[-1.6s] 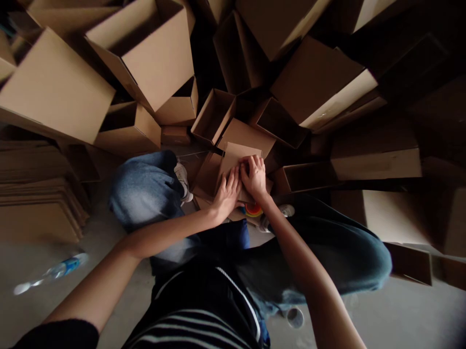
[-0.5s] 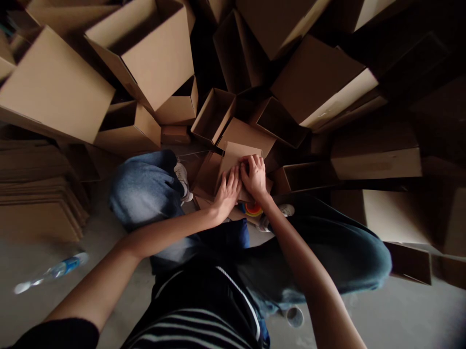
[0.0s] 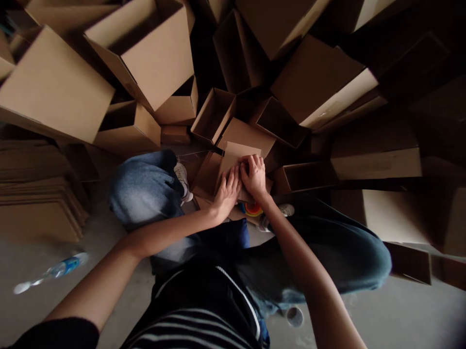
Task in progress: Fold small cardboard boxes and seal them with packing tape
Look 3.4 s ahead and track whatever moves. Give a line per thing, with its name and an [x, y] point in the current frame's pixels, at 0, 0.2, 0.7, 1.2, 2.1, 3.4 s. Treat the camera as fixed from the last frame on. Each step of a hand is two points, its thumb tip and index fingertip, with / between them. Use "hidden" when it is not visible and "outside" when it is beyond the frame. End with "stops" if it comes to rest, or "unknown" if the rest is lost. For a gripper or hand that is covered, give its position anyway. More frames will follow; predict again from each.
left hand: [236, 194]/[243, 174] [235, 194]/[241, 174] [234, 194]/[241, 174] [234, 195]/[242, 174] [238, 197]/[242, 174] [245, 198]/[241, 174]

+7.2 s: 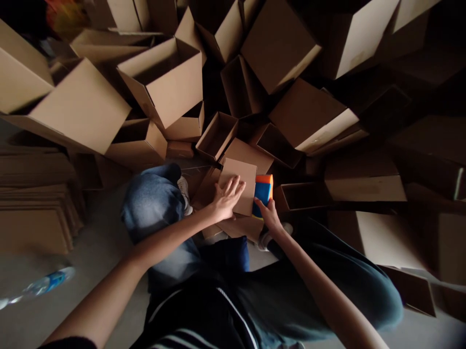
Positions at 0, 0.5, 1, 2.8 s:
small cardboard box: [237, 186] [234, 181] [232, 178] [243, 177]
blue and orange tape dispenser: [263, 195] [264, 185] [261, 182] [277, 205]
left hand: [232, 218]/[244, 183] [234, 210]/[245, 174] [246, 209]/[242, 177] [246, 173]/[240, 201]
right hand: [255, 196]/[262, 200] [249, 198]/[263, 197] [250, 198]/[265, 194] [286, 187]/[280, 199]

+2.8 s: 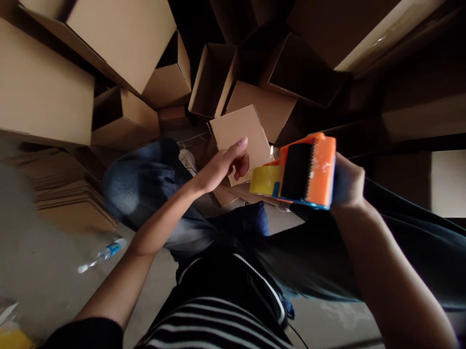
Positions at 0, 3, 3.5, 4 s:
blue and orange tape dispenser: [297, 173] [273, 176] [269, 202] [279, 190]
left hand: [245, 135]/[242, 176] [250, 153]/[245, 167] [265, 168]/[249, 175] [256, 162]/[264, 168]
right hand: [313, 144]/[303, 162] [282, 148]/[268, 159] [258, 217]/[253, 193] [267, 202]/[267, 180]

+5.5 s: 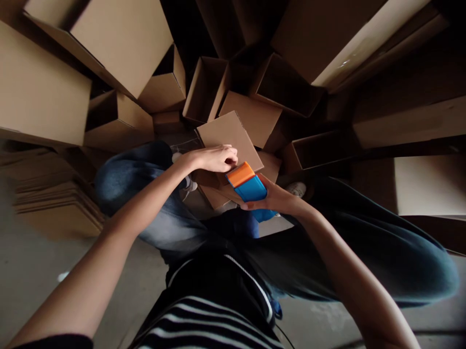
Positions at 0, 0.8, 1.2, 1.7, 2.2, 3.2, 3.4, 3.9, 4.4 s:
blue and orange tape dispenser: [250, 190] [255, 186] [261, 193] [265, 195] [267, 199] [253, 199] stops
left hand: [229, 165]/[228, 170] [229, 161]/[228, 165] [233, 161]/[225, 165] [231, 156]/[220, 161] [220, 148]/[210, 154] [225, 156]/[211, 154] [226, 157]/[211, 154] [229, 158]/[212, 153] [234, 158]/[219, 144]
right hand: [242, 207]/[241, 179] [246, 192]/[246, 184] [253, 198]/[253, 188] [259, 202]/[256, 189] [261, 207]/[256, 193] [245, 206]/[245, 192] stops

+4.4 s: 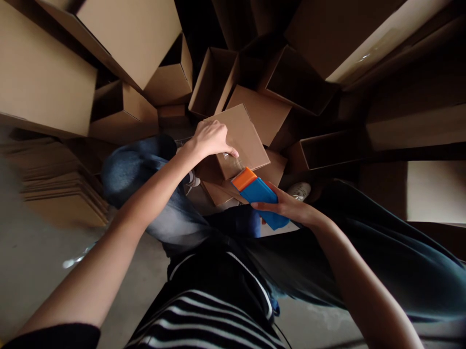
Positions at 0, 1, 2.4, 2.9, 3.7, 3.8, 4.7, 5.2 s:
blue and orange tape dispenser: [259, 198] [255, 195] [254, 194] [254, 194] [255, 194] [255, 195] [240, 185] [245, 187]
left hand: [240, 154]/[225, 140] [241, 149]/[221, 130] [249, 151]/[252, 120] [236, 170]/[242, 126] [243, 169]/[245, 126] [243, 169]/[245, 126] [252, 137]/[244, 111] [261, 143]/[259, 112]
right hand: [250, 204]/[251, 188] [243, 196]/[249, 185] [245, 195]/[249, 183] unknown

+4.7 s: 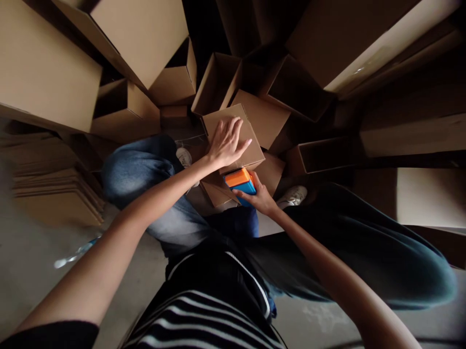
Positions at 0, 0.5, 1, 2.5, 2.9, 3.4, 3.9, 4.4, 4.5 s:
small cardboard box: [233, 140] [242, 142] [236, 142] [218, 135] [206, 133] [211, 137] [221, 138] [217, 140] [216, 139]
blue and orange tape dispenser: [241, 185] [245, 188] [238, 186] [242, 172] [232, 169] [236, 172] [250, 172] [244, 173] [244, 173]
left hand: [255, 139]/[247, 114] [262, 145]/[261, 116] [245, 124]/[234, 97] [208, 107]/[194, 102] [242, 133]/[236, 116] [195, 101]/[188, 109] [196, 102]/[193, 117] [222, 109]/[212, 102] [243, 125]/[241, 109]
right hand: [234, 191]/[241, 173] [236, 196]/[251, 175] [230, 195]/[244, 179] [236, 181]/[240, 160] [227, 178]/[231, 157] [230, 181]/[233, 160] [245, 180]/[246, 160] [239, 181]/[242, 160] [239, 181]/[241, 159]

